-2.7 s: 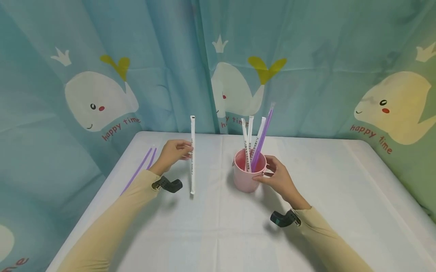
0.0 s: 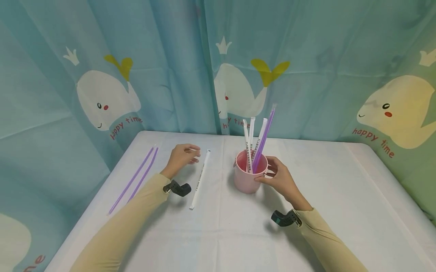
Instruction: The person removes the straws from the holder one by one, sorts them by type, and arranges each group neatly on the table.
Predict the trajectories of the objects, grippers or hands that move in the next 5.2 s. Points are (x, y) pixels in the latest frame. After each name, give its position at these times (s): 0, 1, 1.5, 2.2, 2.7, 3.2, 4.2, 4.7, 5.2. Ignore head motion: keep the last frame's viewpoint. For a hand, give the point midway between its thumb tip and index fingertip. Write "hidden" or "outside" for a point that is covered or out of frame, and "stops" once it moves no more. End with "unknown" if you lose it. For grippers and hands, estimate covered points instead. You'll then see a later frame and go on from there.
white paper-wrapped straw: (247, 147) (247, 147) (247, 147) (247, 147) (245, 143) (243, 137) (235, 115) (226, 120) (214, 133)
left hand: (198, 151) (231, 135) (245, 143) (247, 149) (245, 143) (243, 135) (236, 109) (226, 112) (215, 126)

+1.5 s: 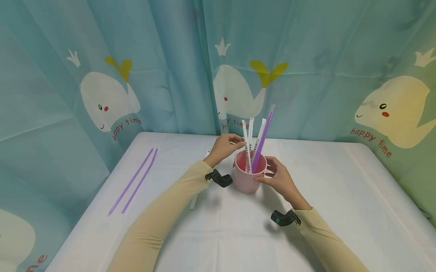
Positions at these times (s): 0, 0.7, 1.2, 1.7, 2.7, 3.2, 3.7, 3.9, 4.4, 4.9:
white paper-wrapped straw: (247, 147) (246, 147) (244, 143) (242, 137) (234, 116) (225, 120) (213, 134) (208, 139) (197, 154) (192, 168)
left hand: (244, 143) (246, 150) (244, 143) (242, 135) (235, 110) (225, 112) (214, 126) (209, 131) (199, 146) (193, 158)

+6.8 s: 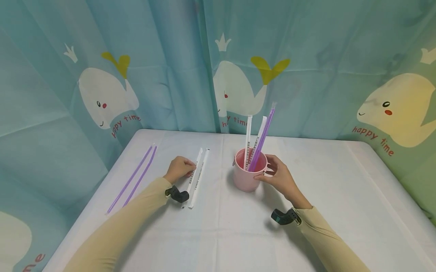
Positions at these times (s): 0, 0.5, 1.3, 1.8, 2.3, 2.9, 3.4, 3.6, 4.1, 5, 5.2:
white paper-wrapped straw: (193, 177) (193, 177) (186, 203) stops
left hand: (194, 168) (194, 168) (193, 162) (197, 149) (208, 136) (227, 125) (240, 125) (243, 127) (247, 137) (250, 148) (250, 148)

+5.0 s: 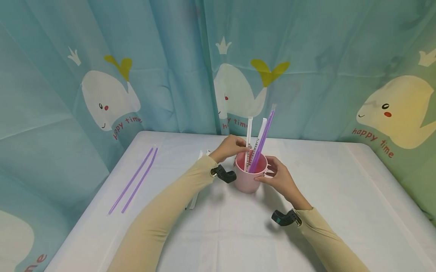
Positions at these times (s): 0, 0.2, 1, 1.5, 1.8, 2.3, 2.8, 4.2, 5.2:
white paper-wrapped straw: (248, 144) (248, 143) (247, 137) (245, 134) (243, 130) (240, 119) (233, 111) (193, 136) (186, 166)
left hand: (250, 150) (250, 149) (250, 138) (249, 132) (247, 127) (243, 114) (236, 107) (195, 131) (187, 159)

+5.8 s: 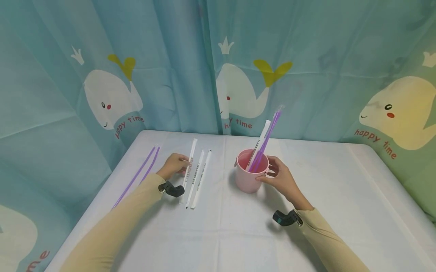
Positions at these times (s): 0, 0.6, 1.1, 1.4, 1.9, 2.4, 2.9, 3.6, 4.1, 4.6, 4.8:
white paper-wrapped straw: (188, 169) (189, 173) (189, 175) (189, 175) (194, 155) stops
left hand: (189, 163) (189, 166) (189, 167) (189, 167) (187, 165) (188, 156) (194, 138) (218, 127) (245, 129) (260, 132) (260, 132)

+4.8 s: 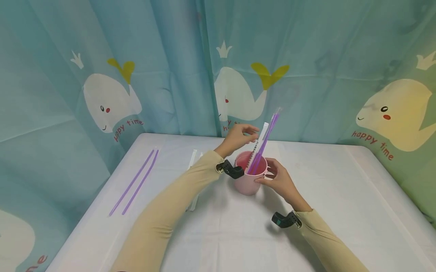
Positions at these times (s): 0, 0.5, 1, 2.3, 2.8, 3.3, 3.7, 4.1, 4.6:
white paper-wrapped straw: (256, 147) (256, 147) (256, 147) (251, 137) (248, 127) (242, 117) (236, 120) (226, 127) (218, 134)
left hand: (259, 134) (258, 141) (257, 149) (252, 133) (251, 121) (243, 110) (237, 112) (227, 120) (218, 128)

